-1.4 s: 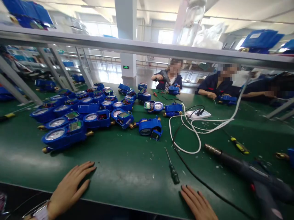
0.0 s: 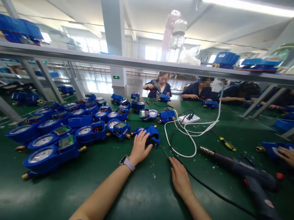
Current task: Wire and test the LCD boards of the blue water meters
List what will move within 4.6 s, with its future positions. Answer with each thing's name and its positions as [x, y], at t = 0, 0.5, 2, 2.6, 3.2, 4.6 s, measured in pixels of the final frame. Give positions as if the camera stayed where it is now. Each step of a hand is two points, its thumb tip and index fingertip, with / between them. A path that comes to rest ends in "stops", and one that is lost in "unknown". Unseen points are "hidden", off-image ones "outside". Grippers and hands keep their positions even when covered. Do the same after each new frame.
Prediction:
blue water meter with brass fittings: [148, 134] [148, 135] [142, 147] stops
LCD board in blue holder: [155, 142] [155, 144] [152, 165] [150, 167] [151, 168] [143, 174]
left hand: [151, 145]/[150, 134] [149, 137]/[148, 129] [145, 167]/[146, 163] [147, 170]/[145, 164] [146, 172]/[146, 166] [146, 160]/[146, 159]
right hand: [174, 167]/[170, 158] [161, 151]/[165, 139] [156, 155]/[156, 154] [153, 159]/[155, 151] [153, 163]/[158, 148] [149, 173]/[147, 169]

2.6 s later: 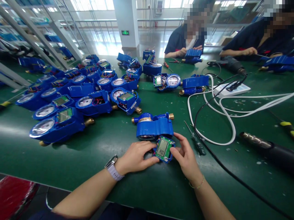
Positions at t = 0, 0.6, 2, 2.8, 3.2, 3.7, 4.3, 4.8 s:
LCD board in blue holder: [164, 149] [165, 150] [155, 157] [158, 156] [155, 157] [156, 157] [156, 158] [154, 159]
left hand: [159, 159]/[158, 148] [158, 158]/[159, 150] [159, 146]/[159, 142] [160, 150]/[161, 143] [158, 146]/[158, 147] [160, 146]/[159, 147] [161, 144]/[159, 145] [158, 143]/[159, 144]
right hand: [169, 147]/[173, 134] [169, 152]/[179, 133] [163, 172]/[161, 163] [166, 149]/[163, 152] [165, 152]/[162, 154] [160, 151]/[161, 141] [164, 150]/[161, 143] [155, 155]/[157, 149]

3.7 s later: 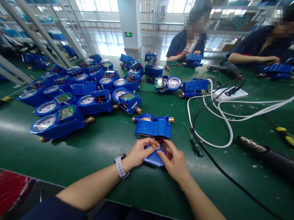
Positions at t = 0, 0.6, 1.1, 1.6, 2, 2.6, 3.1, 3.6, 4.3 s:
LCD board in blue holder: [154, 157] [155, 158] [152, 159] [156, 160] [161, 158] [155, 157] [154, 160] stops
left hand: [159, 146]/[158, 147] [160, 144]/[158, 145] [157, 143]/[158, 144] [160, 146]/[160, 147] [160, 154]/[161, 145] [157, 146]/[154, 147] [156, 145]/[158, 143] stops
right hand: [159, 151]/[161, 141] [162, 150]/[160, 143] [154, 154]/[156, 149] [158, 148]/[158, 141] [166, 142]/[164, 139] [161, 143]/[159, 141] [160, 145]/[158, 143] stops

